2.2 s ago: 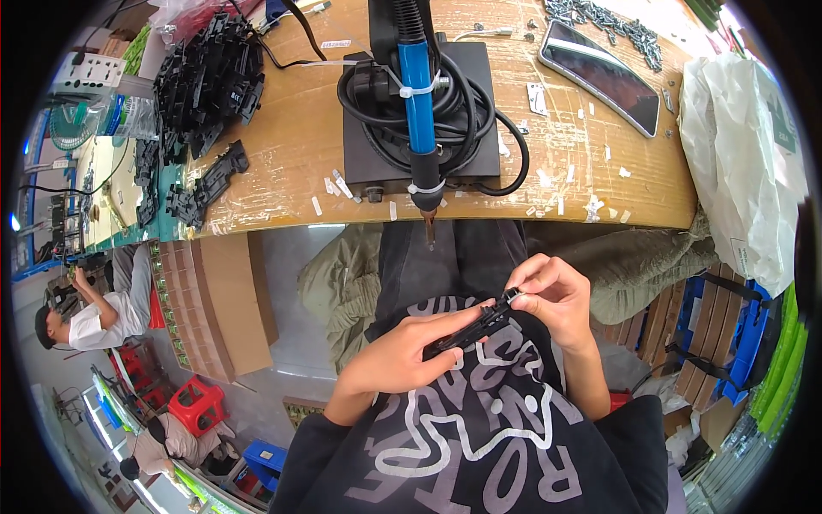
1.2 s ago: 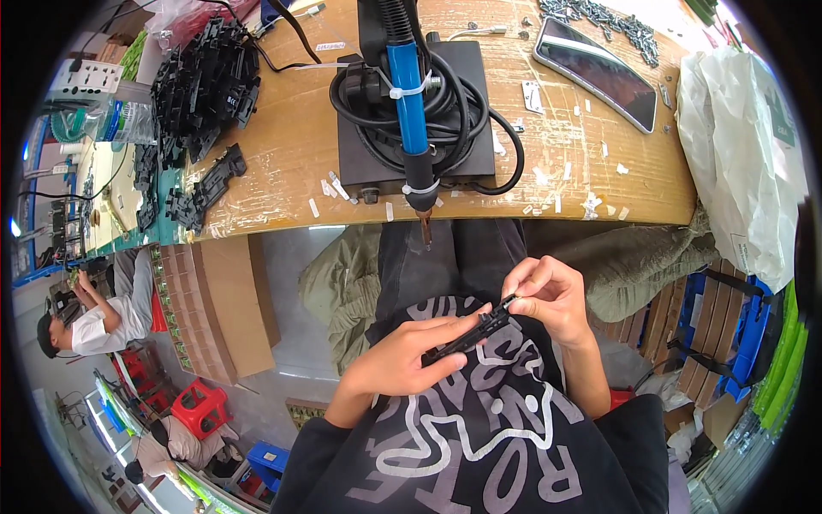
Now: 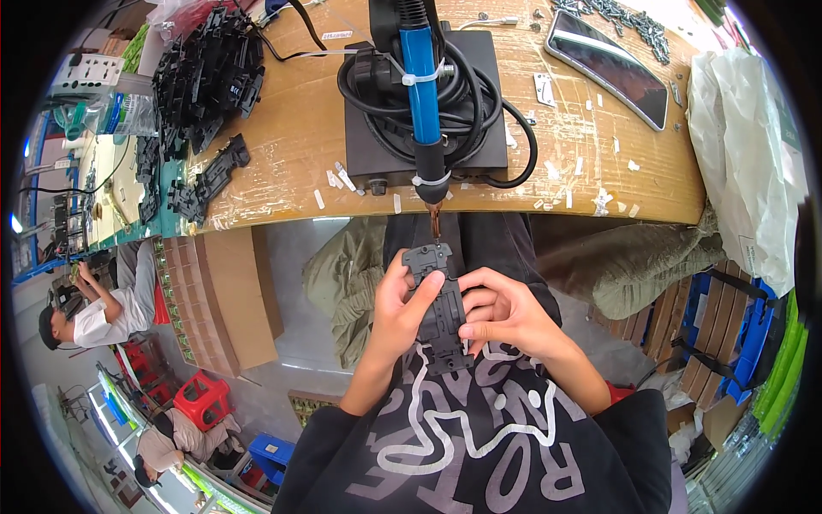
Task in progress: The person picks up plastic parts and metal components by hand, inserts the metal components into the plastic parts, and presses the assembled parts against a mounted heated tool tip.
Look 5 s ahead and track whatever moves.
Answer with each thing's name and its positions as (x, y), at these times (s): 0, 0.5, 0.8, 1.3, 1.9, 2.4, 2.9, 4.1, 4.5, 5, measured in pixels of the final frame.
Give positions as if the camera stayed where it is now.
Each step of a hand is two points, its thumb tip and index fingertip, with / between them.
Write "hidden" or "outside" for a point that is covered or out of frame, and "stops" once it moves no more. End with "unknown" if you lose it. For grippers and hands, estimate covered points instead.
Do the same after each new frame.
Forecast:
black plastic chassis: (438, 310) (438, 309) (438, 307) (438, 306) (440, 301) (442, 302) (438, 301) (674, 269) hidden hidden
black plastic chassis: (216, 173) (216, 173) (216, 173) (216, 173) (216, 173) (216, 173) (216, 173) (216, 173) (220, 180) (189, 213)
left hand: (439, 275)/(435, 262) (435, 274)/(435, 258) (435, 272)/(437, 255) (433, 271)/(436, 256) (434, 268)/(433, 250) (436, 266)/(435, 251) (434, 263)/(433, 249) (215, 250)/(215, 241) (241, 186)/(219, 163) (193, 222)/(185, 209)

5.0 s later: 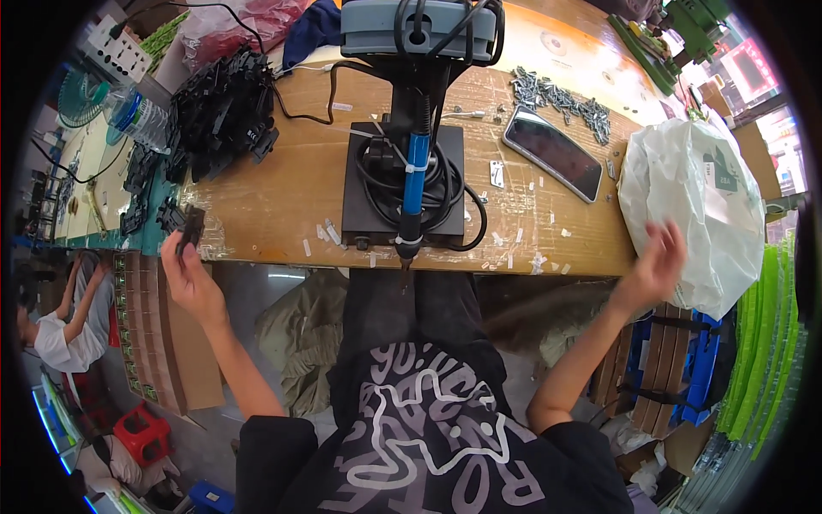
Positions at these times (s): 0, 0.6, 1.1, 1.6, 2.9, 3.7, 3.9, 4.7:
black plastic chassis: (190, 235) (356, 349) (388, 348) (398, 348) (414, 358) (415, 361) (412, 364) (406, 391)
small metal clip: hidden hidden (550, 243) (459, 327) (469, 339) (466, 335) (464, 339) hidden
left hand: (187, 245)/(181, 231) (342, 339)/(348, 312) (394, 358)/(371, 345) (402, 366)/(370, 357) (416, 373)/(383, 366) (420, 374)/(388, 373) (419, 379)/(386, 376) (413, 370)/(438, 358)
right hand: (657, 233)/(669, 222) (572, 121)/(574, 117) (555, 248)/(556, 241) (462, 338)/(473, 325) (472, 345)/(483, 339) (471, 343)/(481, 334) (468, 344)/(480, 337) (448, 362)/(468, 349)

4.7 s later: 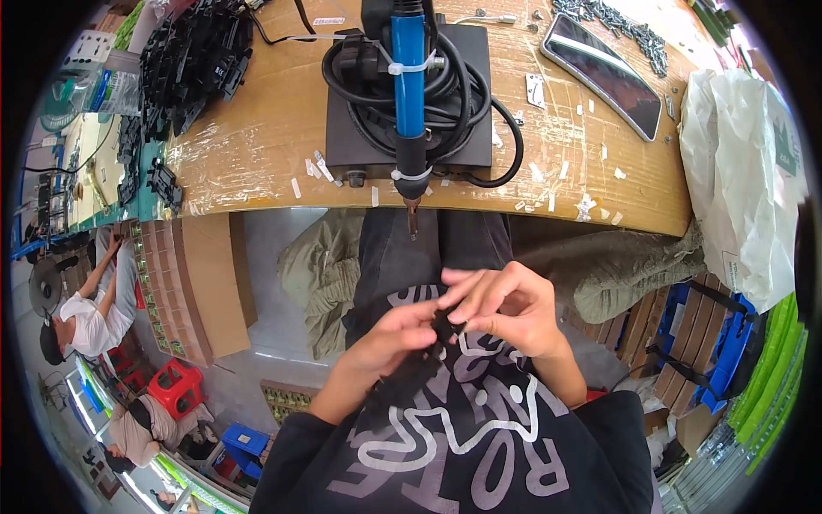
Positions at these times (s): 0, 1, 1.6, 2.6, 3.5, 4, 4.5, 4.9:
black plastic chassis: (414, 362) (412, 299) (411, 299) (412, 293) (412, 292) (416, 297) (426, 301) (434, 304)
right hand: (468, 327)/(493, 313) (433, 301)/(435, 276) (432, 300)/(433, 275) (432, 292)/(433, 268) (434, 291)/(434, 266) (432, 307)/(433, 293) (440, 314)/(439, 299) (448, 311)/(445, 301)

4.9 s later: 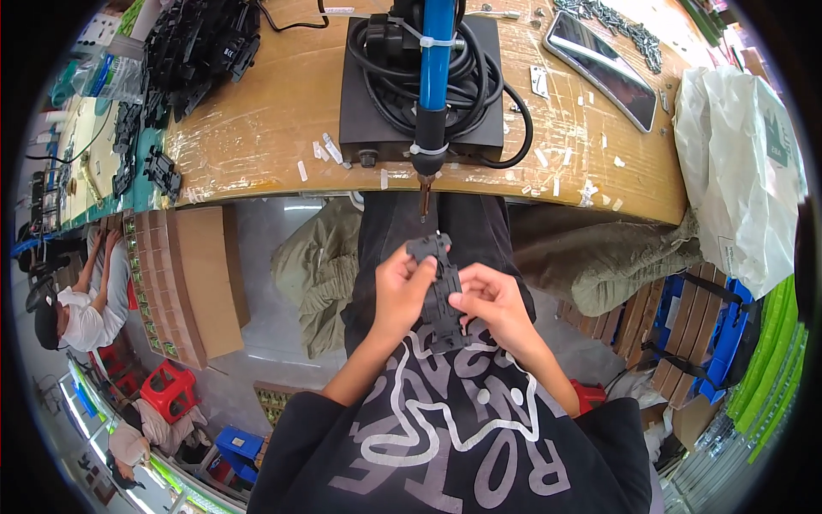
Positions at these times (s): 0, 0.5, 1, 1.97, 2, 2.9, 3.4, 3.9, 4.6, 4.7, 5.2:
black plastic chassis: (439, 293) (426, 282) (427, 281) hidden hidden hidden hidden hidden hidden hidden hidden
black plastic chassis: hidden hidden hidden hidden hidden hidden hidden (133, 94) (343, 219) (415, 259) (457, 296)
small metal clip: hidden hidden hidden hidden hidden hidden hidden hidden (632, 186) (616, 215) (533, 249)
left hand: (431, 258)/(438, 243) (414, 242)/(426, 229) (417, 240)/(425, 225) (235, 215)/(242, 204) (232, 214)/(238, 202) (149, 99)/(137, 110) (147, 75)/(154, 83) (142, 94)/(142, 100) (321, 275)/(294, 249) (388, 308)/(367, 282) (440, 328)/(432, 308)
right hand: (453, 300)/(450, 289) (442, 286)/(445, 276) (444, 285)/(444, 272) (675, 260)/(685, 254) (679, 249)/(689, 240) (621, 38)/(621, 33) (645, 52)/(642, 42) (644, 85)/(645, 76) (625, 192)/(640, 175) (612, 223)/(631, 207) (536, 256)/(547, 238)

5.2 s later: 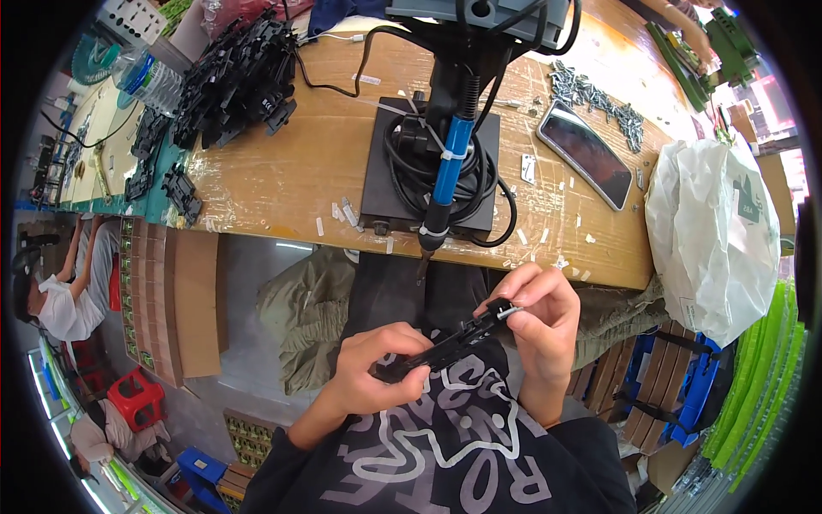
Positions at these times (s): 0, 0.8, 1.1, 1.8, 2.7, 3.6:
black plastic chassis: (444, 344) (433, 347) (430, 348) (433, 349) (438, 351) (411, 345)
small metal clip: (507, 311) (486, 314) (483, 316) (485, 315) (489, 314) hidden
left hand: (427, 370)/(422, 354) (419, 368)/(417, 354) (413, 369)/(412, 356) (417, 369)/(414, 357) (421, 372)/(418, 360) (422, 324)/(423, 301)
right hand: (509, 317)/(519, 303) (489, 321)/(506, 315) (485, 323)/(499, 317) (485, 322)/(498, 314) (491, 319)/(502, 301) (448, 311)/(457, 295)

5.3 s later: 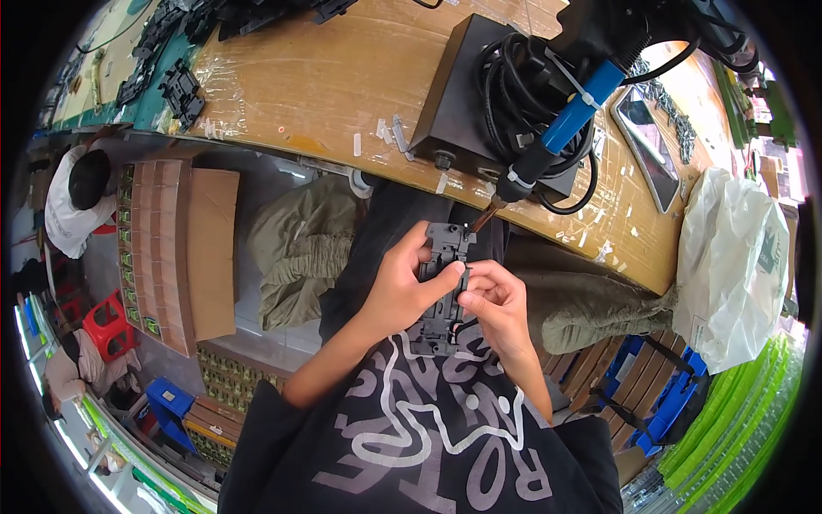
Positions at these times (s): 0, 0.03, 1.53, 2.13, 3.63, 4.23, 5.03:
black plastic chassis: (181, 93) (181, 93) (181, 93) (181, 93) (182, 174) (391, 284) (415, 299)
left hand: (459, 270)/(456, 242) (460, 269)/(457, 241) (457, 269)/(454, 242) (442, 274)/(443, 245) (185, 203)/(188, 158) (402, 323)/(414, 298) (457, 318)/(435, 277)
right hand: (461, 298)/(461, 272) (462, 297)/(460, 272) (459, 295)/(457, 275) (462, 291)/(465, 272) (687, 273)/(699, 274) (681, 149)/(679, 146) (588, 259)/(604, 246)

